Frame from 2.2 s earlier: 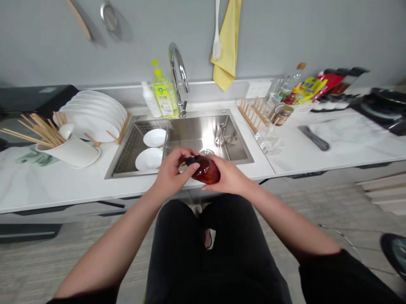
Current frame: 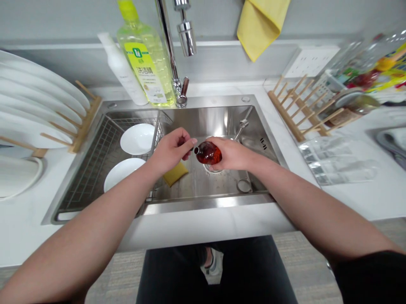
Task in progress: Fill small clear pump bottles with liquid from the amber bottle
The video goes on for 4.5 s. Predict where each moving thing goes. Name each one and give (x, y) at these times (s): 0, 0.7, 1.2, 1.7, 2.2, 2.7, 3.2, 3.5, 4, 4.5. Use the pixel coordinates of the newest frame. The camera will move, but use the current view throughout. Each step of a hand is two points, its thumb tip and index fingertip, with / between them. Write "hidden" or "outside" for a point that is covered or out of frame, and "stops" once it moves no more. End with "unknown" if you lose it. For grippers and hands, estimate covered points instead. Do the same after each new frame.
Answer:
amber bottle: (209, 153) (206, 156) (207, 158) (204, 162) (205, 153) (210, 143) (227, 142) (326, 181) (332, 154) (323, 152)
black bottle cap: hidden (86, 161) (26, 217) (33, 211) (36, 208) stops
left hand: (200, 139)/(189, 144) (102, 164)/(77, 165) (48, 205)/(30, 207) (43, 207)/(24, 205) (178, 167)/(165, 135) (218, 154)/(207, 131) (206, 139)/(212, 131) (213, 144)/(214, 149) (215, 146)/(214, 151) (220, 149)/(216, 154)
right hand: (211, 169)/(204, 148) (209, 176)/(198, 149) (208, 179)/(196, 154) (207, 182)/(194, 156) (206, 175)/(197, 142) (206, 161)/(206, 136) (221, 166)/(226, 124) (311, 207)/(339, 158) (319, 165)/(360, 147) (312, 160)/(374, 136)

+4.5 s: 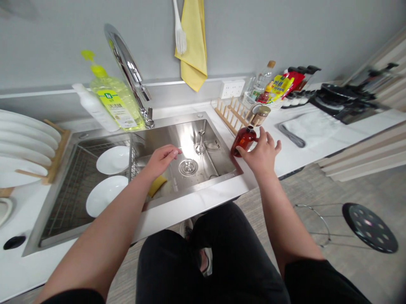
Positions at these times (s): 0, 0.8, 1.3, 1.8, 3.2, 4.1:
small clear square bottle: hidden (260, 151) (261, 168) (173, 150) (174, 152) (169, 151)
white pump head with tube: hidden (269, 147) (272, 163) (170, 144) (171, 146) (166, 144)
left hand: (179, 151)/(181, 156) (180, 151)/(181, 156) (182, 155)/(183, 155) (160, 142)/(167, 138) (175, 150)/(176, 145) (173, 150)/(167, 142)
right hand: (239, 147)/(259, 128) (250, 157)/(272, 147) (254, 177)/(265, 163) (176, 160)/(173, 145) (174, 163)/(170, 148) (167, 164)/(166, 147)

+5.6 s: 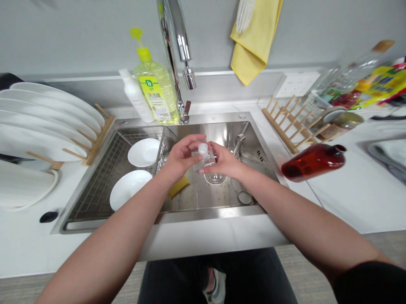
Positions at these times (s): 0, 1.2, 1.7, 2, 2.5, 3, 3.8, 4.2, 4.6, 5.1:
white pump head with tube: (203, 149) (199, 150) (200, 150) (200, 150) (200, 151) (192, 139) (190, 137) (189, 137) (192, 138) (192, 139)
left hand: (206, 158)/(205, 139) (207, 162)/(202, 138) (209, 162)/(206, 143) (205, 159)/(207, 142) (205, 158)/(207, 144) (201, 147)/(193, 134) (197, 142)/(189, 131) (196, 141)/(188, 130) (198, 143)/(188, 130) (199, 143)/(188, 130)

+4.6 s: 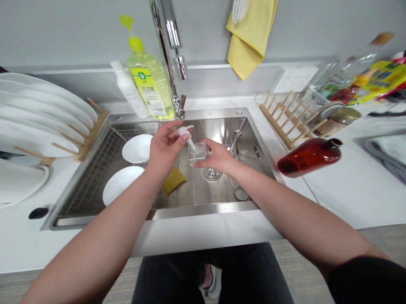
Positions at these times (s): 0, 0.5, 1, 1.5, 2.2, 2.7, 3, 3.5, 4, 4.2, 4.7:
small clear square bottle: (198, 153) (197, 155) (197, 154) (197, 154) (197, 154) (197, 156) (196, 157) (193, 160) (193, 159) (192, 159) (193, 155)
white pump head with tube: (185, 133) (186, 134) (185, 132) (185, 133) (184, 132) (179, 130) (125, 134) outside (8, 235) (7, 236) (20, 226)
left hand: (192, 137)/(182, 124) (192, 137)/(182, 124) (190, 135)/(177, 119) (191, 137)/(179, 120) (191, 137)/(177, 118) (184, 133)/(172, 117) (121, 134)/(112, 122) outside (21, 230)/(11, 232) (23, 234)/(7, 231) (178, 172)/(177, 140)
right hand: (193, 166)/(197, 149) (192, 167)/(196, 150) (193, 167)/(197, 151) (193, 167)/(197, 151) (193, 168)/(197, 151) (193, 167)/(196, 151) (193, 168)/(195, 151) (190, 173)/(193, 155) (189, 173)/(192, 154) (189, 173)/(192, 154) (189, 169)/(192, 146)

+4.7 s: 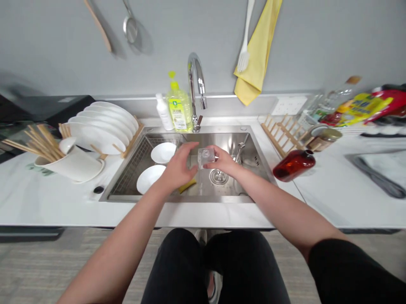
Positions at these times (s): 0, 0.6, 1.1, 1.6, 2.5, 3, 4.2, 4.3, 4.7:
amber bottle: (294, 165) (294, 165) (294, 165) (264, 158) (227, 150) (217, 160) stops
small clear square bottle: (206, 157) (209, 149) (205, 145) (203, 146) (199, 143) (200, 146) (197, 148) stops
left hand: (196, 166)/(197, 145) (213, 160)/(208, 145) (209, 156)/(203, 143) (208, 155)/(203, 143) (204, 149)/(196, 138) (205, 157)/(198, 143) (201, 157)/(196, 139) (201, 157)/(197, 138) (201, 159)/(199, 139)
right hand: (203, 167)/(205, 151) (206, 159)/(209, 141) (215, 148)/(221, 134) unknown

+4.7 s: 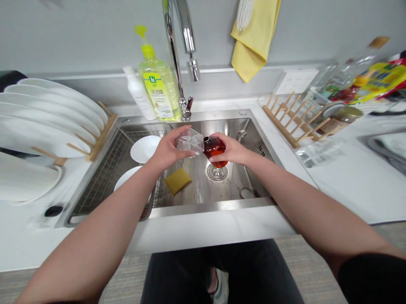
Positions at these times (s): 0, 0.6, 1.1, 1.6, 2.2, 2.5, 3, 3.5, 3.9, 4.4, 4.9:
left hand: (196, 156)/(191, 129) (195, 154)/(186, 130) (196, 156)/(188, 130) (196, 156)/(189, 129) (196, 156)/(191, 131) (197, 157)/(193, 132) (197, 158)/(196, 134) stops
right hand: (210, 161)/(208, 141) (209, 161)/(208, 141) (210, 162)/(208, 142) (209, 163)/(207, 143) (210, 164)/(206, 143) (211, 166)/(205, 146) (211, 168)/(206, 149) stops

